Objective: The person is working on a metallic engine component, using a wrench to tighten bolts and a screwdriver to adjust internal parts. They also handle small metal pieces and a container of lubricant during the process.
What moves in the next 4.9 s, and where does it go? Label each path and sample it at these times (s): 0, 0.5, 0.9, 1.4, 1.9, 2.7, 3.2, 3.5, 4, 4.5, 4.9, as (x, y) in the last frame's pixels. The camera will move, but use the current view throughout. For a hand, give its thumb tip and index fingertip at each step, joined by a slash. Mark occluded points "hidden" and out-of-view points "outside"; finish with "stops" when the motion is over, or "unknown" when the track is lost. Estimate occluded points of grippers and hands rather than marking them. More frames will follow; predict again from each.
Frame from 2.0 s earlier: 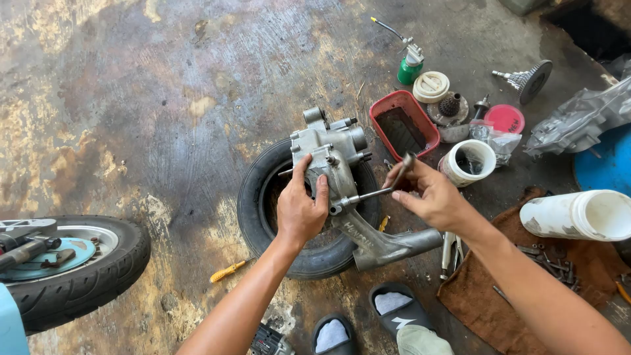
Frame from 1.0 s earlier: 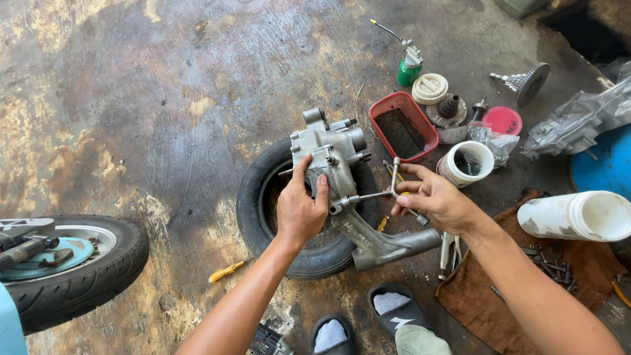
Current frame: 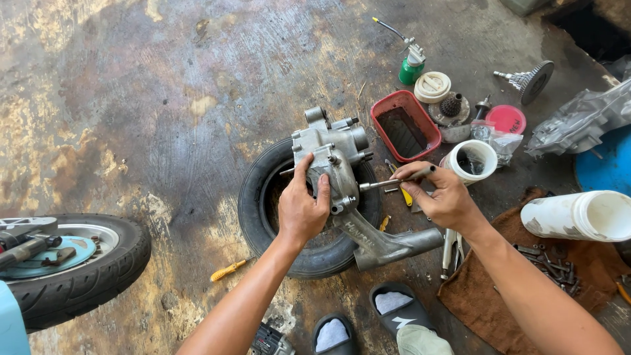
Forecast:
three-way socket wrench: (402, 179) (397, 187) (393, 184) (395, 187) (393, 185) (394, 187) (393, 185) (395, 184) (397, 187) stops
right hand: (402, 185)/(397, 180) (401, 190)/(393, 165) (394, 190)/(387, 180) (411, 185)/(393, 182) (399, 200)/(390, 171) (401, 193)/(401, 149) (398, 193)/(387, 186) (408, 172)/(393, 179) (400, 196)/(392, 182) (394, 189)/(385, 180) (404, 199)/(394, 187)

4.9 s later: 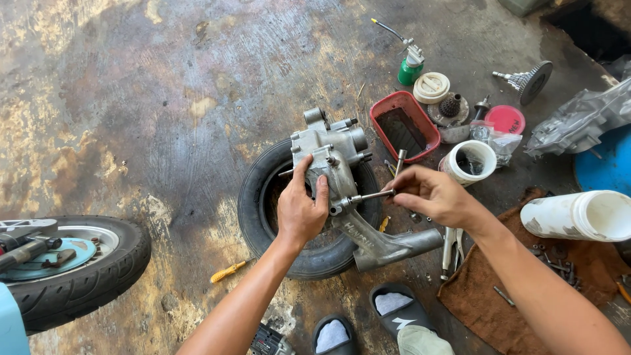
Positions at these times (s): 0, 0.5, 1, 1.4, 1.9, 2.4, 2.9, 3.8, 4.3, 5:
three-way socket wrench: (393, 190) (413, 175) (381, 205) (380, 203) (378, 210) (378, 208) (394, 208) (398, 217) (447, 193) (432, 201)
small steel bolt: (346, 201) (347, 202) (348, 202) (348, 201) (350, 200) (350, 199) (362, 199) (366, 206) (412, 184) (397, 190)
right hand: (403, 199)/(393, 187) (407, 179)/(407, 171) (354, 195)/(359, 210) (357, 202)/(358, 206) (359, 206)/(354, 197) (361, 203)/(358, 198) (372, 207)/(369, 200) (372, 212)/(372, 204) (419, 190)/(423, 182) (405, 195)/(400, 182)

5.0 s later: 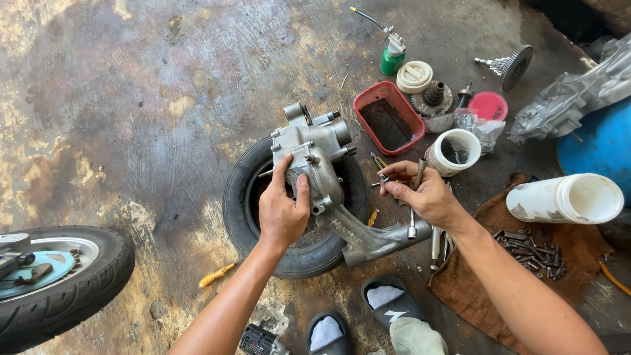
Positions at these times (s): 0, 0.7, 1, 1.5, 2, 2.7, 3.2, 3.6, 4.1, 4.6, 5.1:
silver engine gearbox casing with arm: (325, 184) (324, 185) (325, 184) (326, 187) (324, 183) (345, 179) (343, 179) (342, 182) (332, 183) (330, 187) (327, 188)
three-way socket wrench: (415, 191) (423, 188) (441, 188) (437, 194) (486, 226) (483, 251) (466, 224) (468, 216) (444, 200) (402, 203) (409, 205)
small steel bolt: (381, 181) (398, 180) (422, 185) (415, 191) hidden hidden hidden hidden hidden hidden hidden
left hand: (304, 178)/(292, 153) (303, 180)/(291, 154) (301, 178)/(290, 153) (304, 181)/(293, 156) (298, 174)/(287, 152) (347, 184)/(331, 160) (349, 183)/(331, 160) (330, 176)/(329, 158) (313, 175)/(311, 151) (335, 170)/(299, 155) (327, 174)/(279, 165)
right hand: (389, 186)/(384, 173) (401, 188)/(398, 180) (426, 191)/(422, 180) (421, 196)/(417, 187) (473, 220)/(472, 210) (474, 244)/(476, 237) (459, 214)/(463, 209) (465, 212)/(470, 205) (439, 205)/(434, 182) (396, 201)/(394, 190) (401, 201)/(401, 202)

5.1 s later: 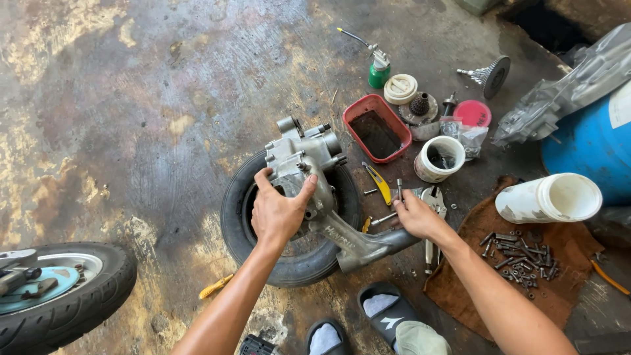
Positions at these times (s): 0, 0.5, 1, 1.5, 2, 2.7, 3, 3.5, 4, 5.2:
silver engine gearbox casing with arm: (317, 192) (309, 203) stops
three-way socket wrench: (400, 208) (384, 245) (358, 184) (352, 177) (351, 177) (346, 178) (355, 179) (352, 179) (347, 176) (349, 182)
left hand: (316, 178)/(272, 172) (310, 195)/(277, 169) (299, 207)/(278, 176) stops
right hand: (392, 204)/(393, 206) (373, 242)/(371, 242) (355, 183)/(345, 179) (348, 169)/(340, 170) (343, 172)/(341, 175) (340, 177)/(328, 177) (349, 178)/(342, 174) (345, 173)/(339, 174) (336, 183)/(335, 174) (342, 187)/(336, 181)

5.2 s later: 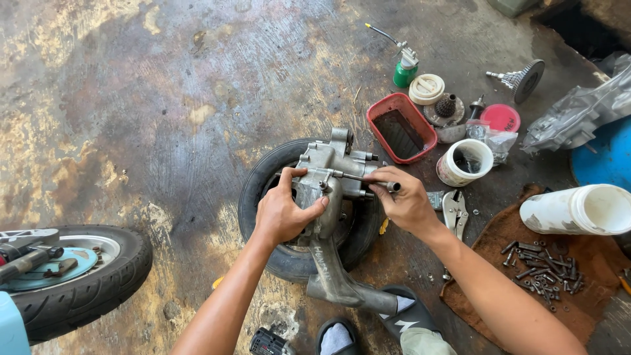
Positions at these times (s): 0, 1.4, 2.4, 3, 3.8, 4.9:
three-way socket wrench: (376, 181) (363, 167) (354, 167) stops
right hand: (368, 186)/(363, 180) (344, 172)/(341, 173) stops

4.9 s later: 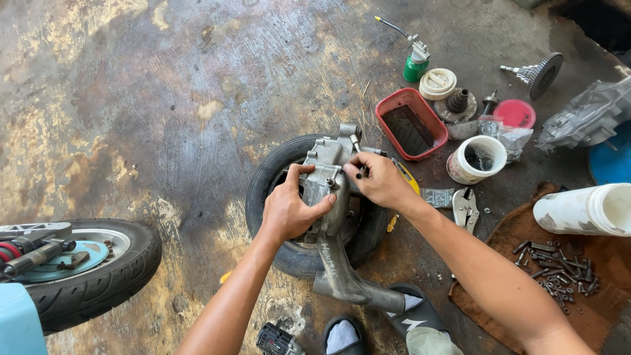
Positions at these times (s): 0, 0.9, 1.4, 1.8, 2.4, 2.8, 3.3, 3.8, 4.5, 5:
three-way socket wrench: (362, 165) (361, 164) (362, 158) (372, 165) (378, 174) (395, 192) (502, 228) (507, 223) (482, 221) (397, 217)
small steel bolt: (342, 169) (341, 168) (341, 169) (351, 169) (355, 175) (378, 193) (491, 214) hidden hidden hidden
right hand: (349, 170)/(347, 172) (348, 172)/(347, 173) (347, 174)/(344, 170) (357, 176)/(351, 170) (360, 186)/(356, 176) (379, 201)/(377, 191) (492, 218)/(489, 212) (496, 221)/(496, 216) (474, 221)/(468, 211) (390, 220)/(384, 203)

